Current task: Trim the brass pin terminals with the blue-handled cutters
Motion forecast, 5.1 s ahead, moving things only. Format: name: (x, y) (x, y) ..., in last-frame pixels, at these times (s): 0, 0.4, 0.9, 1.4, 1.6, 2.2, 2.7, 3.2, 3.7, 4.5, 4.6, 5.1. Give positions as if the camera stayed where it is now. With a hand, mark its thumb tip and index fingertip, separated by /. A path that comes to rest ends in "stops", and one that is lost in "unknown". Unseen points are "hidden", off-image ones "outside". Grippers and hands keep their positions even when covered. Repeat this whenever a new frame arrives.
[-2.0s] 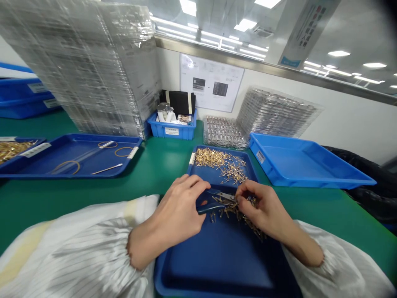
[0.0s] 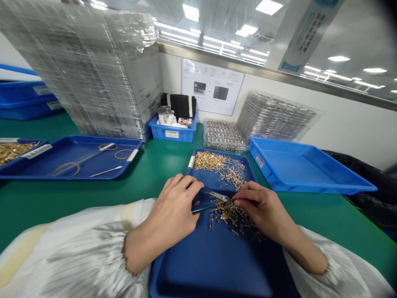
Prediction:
blue-handled cutters: (212, 198) (213, 201) (213, 201) (217, 201) (215, 207) (212, 197) (211, 196) (212, 201) (213, 202) (218, 204) stops
left hand: (195, 202)/(205, 191) (199, 204)/(209, 194) (196, 204)/(207, 196) (202, 205)/(212, 195) (198, 210)/(210, 200) (196, 202)/(205, 192) (194, 202)/(203, 191) (196, 206)/(208, 197) (196, 204)/(208, 197) (204, 206)/(213, 197) (201, 210)/(213, 201) (201, 207)/(211, 199)
right hand: (238, 199)/(233, 204) (237, 200)/(229, 203) (237, 204)/(233, 208) (239, 202)/(239, 207) (240, 213)/(236, 215) (244, 193)/(237, 185) (236, 201)/(227, 203) (237, 204)/(223, 197) (236, 202)/(232, 208) (242, 205)/(240, 210) (240, 212)/(238, 215) (242, 208)/(238, 214)

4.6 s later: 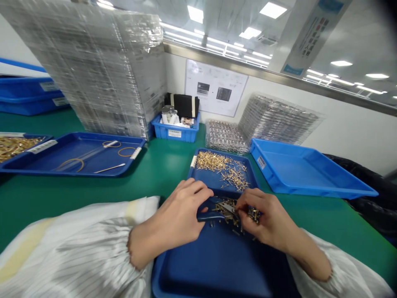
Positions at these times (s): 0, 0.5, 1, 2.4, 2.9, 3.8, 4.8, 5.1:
blue-handled cutters: (218, 207) (219, 206) (218, 208) (213, 200) (216, 203) (218, 203) (208, 191) (210, 192)
left hand: (203, 209)/(214, 200) (203, 206)/(213, 198) (200, 210)/(213, 200) (200, 207)/(208, 192) (203, 210)/(212, 196) (205, 211)/(212, 195) (196, 199)/(201, 184) (196, 201)/(202, 185)
right hand: (242, 212)/(239, 215) (243, 209)/(240, 214) (243, 215)/(240, 218) (242, 199)/(238, 204) (238, 203)/(235, 209) (241, 204)/(239, 208) (223, 224)/(210, 223) (232, 208)/(230, 214)

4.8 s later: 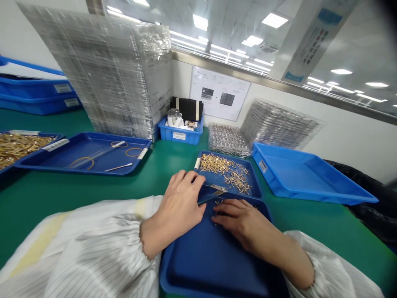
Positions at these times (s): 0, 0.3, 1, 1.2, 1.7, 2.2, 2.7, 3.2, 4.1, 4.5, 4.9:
blue-handled cutters: (212, 191) (214, 192) (218, 202) (218, 200) (218, 201) (224, 199) (221, 206) (216, 196) (217, 201) stops
brass pin terminal: hidden hidden hidden (234, 200) (234, 202) (242, 197) (236, 210) hidden hidden hidden hidden
left hand: (200, 199)/(205, 184) (201, 200)/(207, 186) (207, 207)/(215, 194) (206, 208)/(212, 196) (205, 207)/(212, 196) (209, 209)/(217, 192) (209, 210)/(218, 199) (202, 204)/(211, 191) (206, 208)/(213, 195) stops
right hand: (226, 224)/(214, 223) (235, 209)/(233, 215) (242, 206)/(227, 194) (240, 202)/(232, 197) (241, 202)/(235, 206) (246, 199)/(246, 204) (242, 210)/(242, 214) (252, 198)/(249, 186) (241, 203)/(237, 206) (240, 204)/(234, 205) (240, 206)/(234, 208)

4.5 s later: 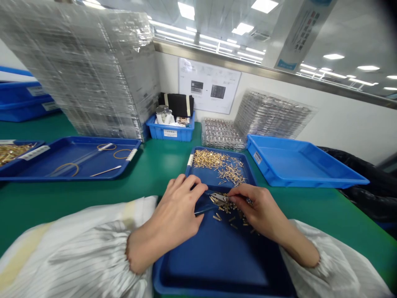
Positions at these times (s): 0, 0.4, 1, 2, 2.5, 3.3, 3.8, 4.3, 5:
blue-handled cutters: (212, 199) (212, 198) (218, 196) (204, 184) (207, 190) (211, 199) (212, 196) (215, 199) (210, 194)
brass pin terminal: (228, 199) (229, 199) (237, 196) hidden hidden hidden hidden hidden hidden
left hand: (200, 207)/(208, 193) (199, 206)/(207, 193) (204, 205)/(212, 191) (192, 192)/(196, 178) (194, 199)/(200, 186) (199, 207)/(209, 195) (201, 205)/(208, 193) (202, 208)/(210, 194) (196, 204)/(204, 191)
right hand: (234, 198)/(228, 199) (235, 200)/(228, 203) (241, 195)/(242, 201) (224, 204)/(212, 196) (232, 197)/(226, 199) (234, 199)/(225, 198) (236, 198)/(233, 202) (238, 201)/(236, 204) (240, 190)/(234, 184)

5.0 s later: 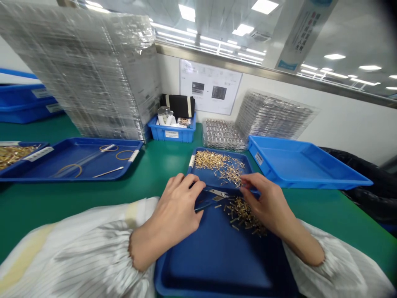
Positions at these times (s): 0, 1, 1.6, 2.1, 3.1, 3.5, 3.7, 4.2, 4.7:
blue-handled cutters: (212, 195) (216, 197) (218, 203) (213, 196) (213, 196) (214, 197) (214, 198) (215, 197) (219, 194)
left hand: (198, 205)/(205, 192) (203, 206)/(211, 194) (204, 209)/(214, 197) (200, 204)/(209, 191) (198, 207)/(207, 192) (202, 207)/(209, 193) (202, 207)/(210, 194) (201, 208)/(210, 193) (204, 205)/(211, 190)
right hand: (242, 191)/(236, 185) (239, 199)/(235, 203) (241, 207)/(239, 211) (247, 189)/(241, 187) (238, 197)/(235, 201) (241, 195)/(229, 193) (239, 197)/(228, 190) (238, 198)/(231, 199) (241, 193)/(243, 199)

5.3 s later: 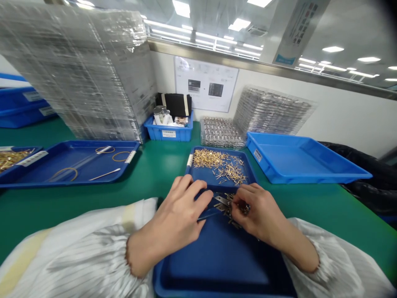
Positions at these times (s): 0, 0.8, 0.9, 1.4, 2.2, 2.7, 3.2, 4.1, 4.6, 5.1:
blue-handled cutters: (215, 202) (210, 192) (210, 192) (212, 199) (213, 199) (217, 196) (216, 204) (210, 194) (212, 198) (213, 199)
brass pin terminal: hidden hidden hidden hidden (229, 198) (236, 192) (232, 205) hidden hidden hidden
left hand: (202, 208)/(211, 200) (196, 203)/(203, 188) (195, 203)/(203, 189) (198, 207)/(208, 195) (199, 209)/(206, 196) (202, 207)/(210, 192) (202, 210)/(212, 198) (195, 204)/(203, 190) (200, 207)/(209, 194) (200, 208)/(208, 194)
right hand: (237, 205)/(238, 209) (234, 207)/(228, 208) (234, 203)/(230, 207) (239, 200)/(232, 203) (235, 198)/(231, 202) (240, 193)/(242, 199) (239, 206)/(240, 211) (234, 200)/(228, 204) (235, 197)/(229, 202) (237, 200)/(231, 203)

